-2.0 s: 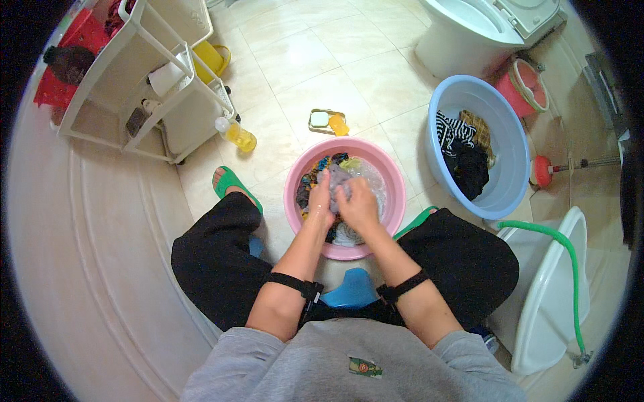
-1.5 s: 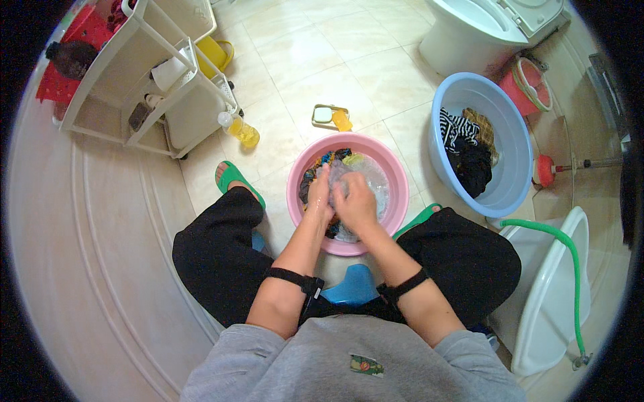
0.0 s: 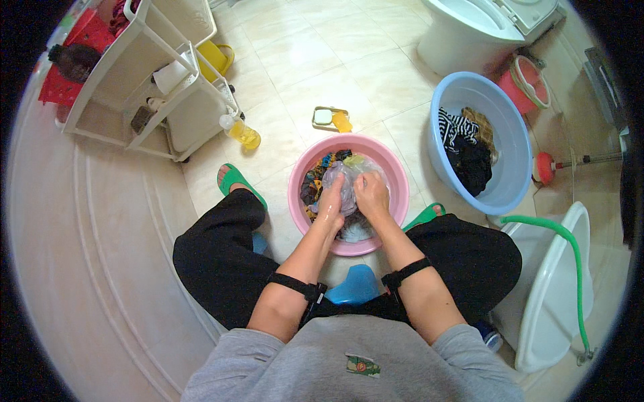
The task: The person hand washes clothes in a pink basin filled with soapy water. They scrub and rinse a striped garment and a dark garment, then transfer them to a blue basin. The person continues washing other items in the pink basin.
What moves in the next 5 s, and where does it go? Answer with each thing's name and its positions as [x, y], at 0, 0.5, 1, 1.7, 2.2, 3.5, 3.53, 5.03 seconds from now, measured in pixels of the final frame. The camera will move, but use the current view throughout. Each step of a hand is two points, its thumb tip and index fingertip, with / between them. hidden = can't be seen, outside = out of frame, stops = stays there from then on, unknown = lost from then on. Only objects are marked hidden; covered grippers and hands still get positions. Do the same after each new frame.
left hand: [338, 175]/[345, 177] [332, 175]/[341, 176] [337, 164]/[347, 164] [326, 167]/[349, 174] [335, 180]/[342, 180] [332, 167]/[349, 171] [331, 167]/[348, 171] [333, 171]/[342, 181]
right hand: [351, 178]/[356, 178] [352, 180]/[354, 183] [364, 185]/[364, 189] [339, 211]/[332, 193] [351, 184]/[357, 181] [347, 200]/[361, 171] [346, 200]/[360, 169] [327, 206]/[330, 200]

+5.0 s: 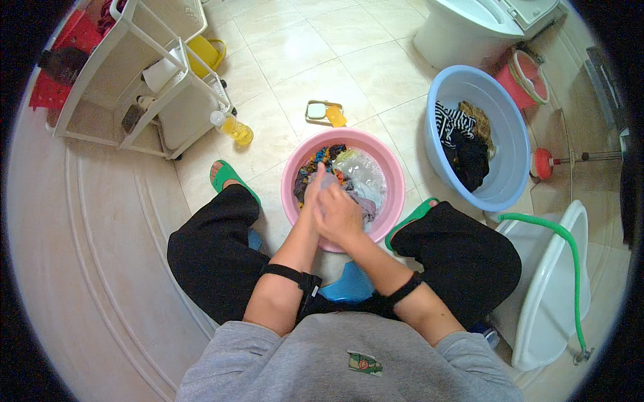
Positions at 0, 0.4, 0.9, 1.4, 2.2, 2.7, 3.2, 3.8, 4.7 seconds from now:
grey-purple garment: [342, 196] [346, 193] [333, 185] [335, 187] [330, 195] [332, 192] [346, 193] [350, 187] [354, 188]
left hand: [327, 167]/[336, 177] [315, 156]/[330, 160] [314, 158]/[321, 153] [306, 154]/[314, 151] [318, 166]/[324, 176] [322, 170]/[328, 177] [323, 158]/[339, 167] [338, 168]/[338, 163] [336, 171]/[339, 164]
right hand: [321, 203]/[324, 197] [358, 173]/[355, 176] [344, 200]/[340, 177] [359, 207]/[361, 185] [330, 191]/[335, 185] [327, 193]/[330, 190] [358, 182]/[355, 174] [356, 170]/[360, 163] [360, 178]/[363, 155]

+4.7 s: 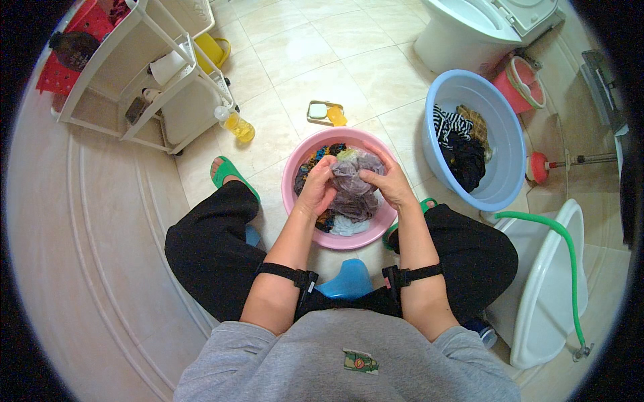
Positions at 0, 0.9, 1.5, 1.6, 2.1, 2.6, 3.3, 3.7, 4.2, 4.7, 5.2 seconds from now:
grey-purple garment: [353, 183] [341, 195] [335, 196] [355, 199] [346, 192] [352, 190] [351, 207] [349, 185] [350, 178] [352, 177] [349, 190]
left hand: [336, 167]/[339, 160] [328, 164]/[341, 173] [323, 162]/[339, 175] [321, 160]/[334, 176] [321, 157]/[326, 160] [346, 179]/[330, 177] [343, 177]/[335, 177] [340, 173]/[326, 166] [346, 159]/[341, 150] [320, 157]/[317, 156] [346, 184]/[337, 168]
right hand: [359, 173]/[362, 152] [334, 167]/[338, 179] [328, 173]/[334, 178] [317, 181]/[325, 184] [353, 178]/[360, 167] [361, 171]/[376, 169] [365, 183]/[366, 182] [357, 168]/[356, 159] [362, 184]/[355, 156] [381, 183]/[390, 171] [364, 195]/[360, 180]

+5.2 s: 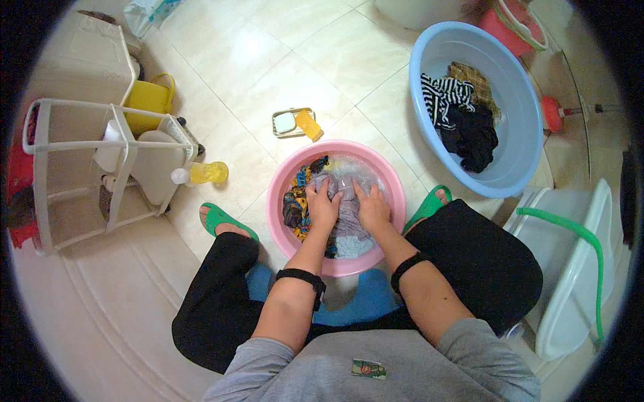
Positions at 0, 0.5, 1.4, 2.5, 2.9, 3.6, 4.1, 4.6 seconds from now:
grey-purple garment: [346, 201] [342, 203] [316, 207] [329, 208] [332, 220] [325, 237] [332, 229] [342, 231]
left hand: [340, 195]/[326, 180] [329, 184]/[316, 175] [313, 205]/[326, 197] [322, 206]/[329, 199] [299, 197]/[321, 195] [301, 209]/[311, 185] [296, 194]/[304, 190] [300, 195]/[309, 203]
right hand: [364, 202]/[355, 185] [362, 194]/[364, 187] [320, 230]/[323, 224] [342, 202]/[348, 191] [325, 243]/[311, 211] [338, 246]/[317, 242] [316, 260]/[307, 242] [308, 239]/[312, 227]

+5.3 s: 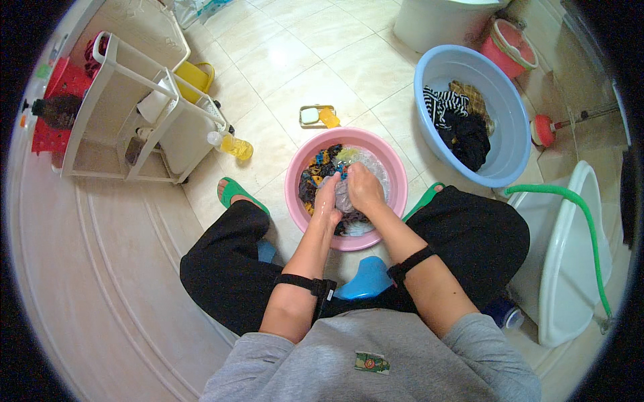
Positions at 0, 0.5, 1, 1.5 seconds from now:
left hand: [334, 173]/[338, 175] [310, 159]/[314, 157] [334, 174]/[341, 177] [339, 178]/[341, 179]
right hand: [345, 175]/[349, 171] [359, 197]/[359, 167] [334, 185]/[340, 178] [338, 181]/[341, 177]

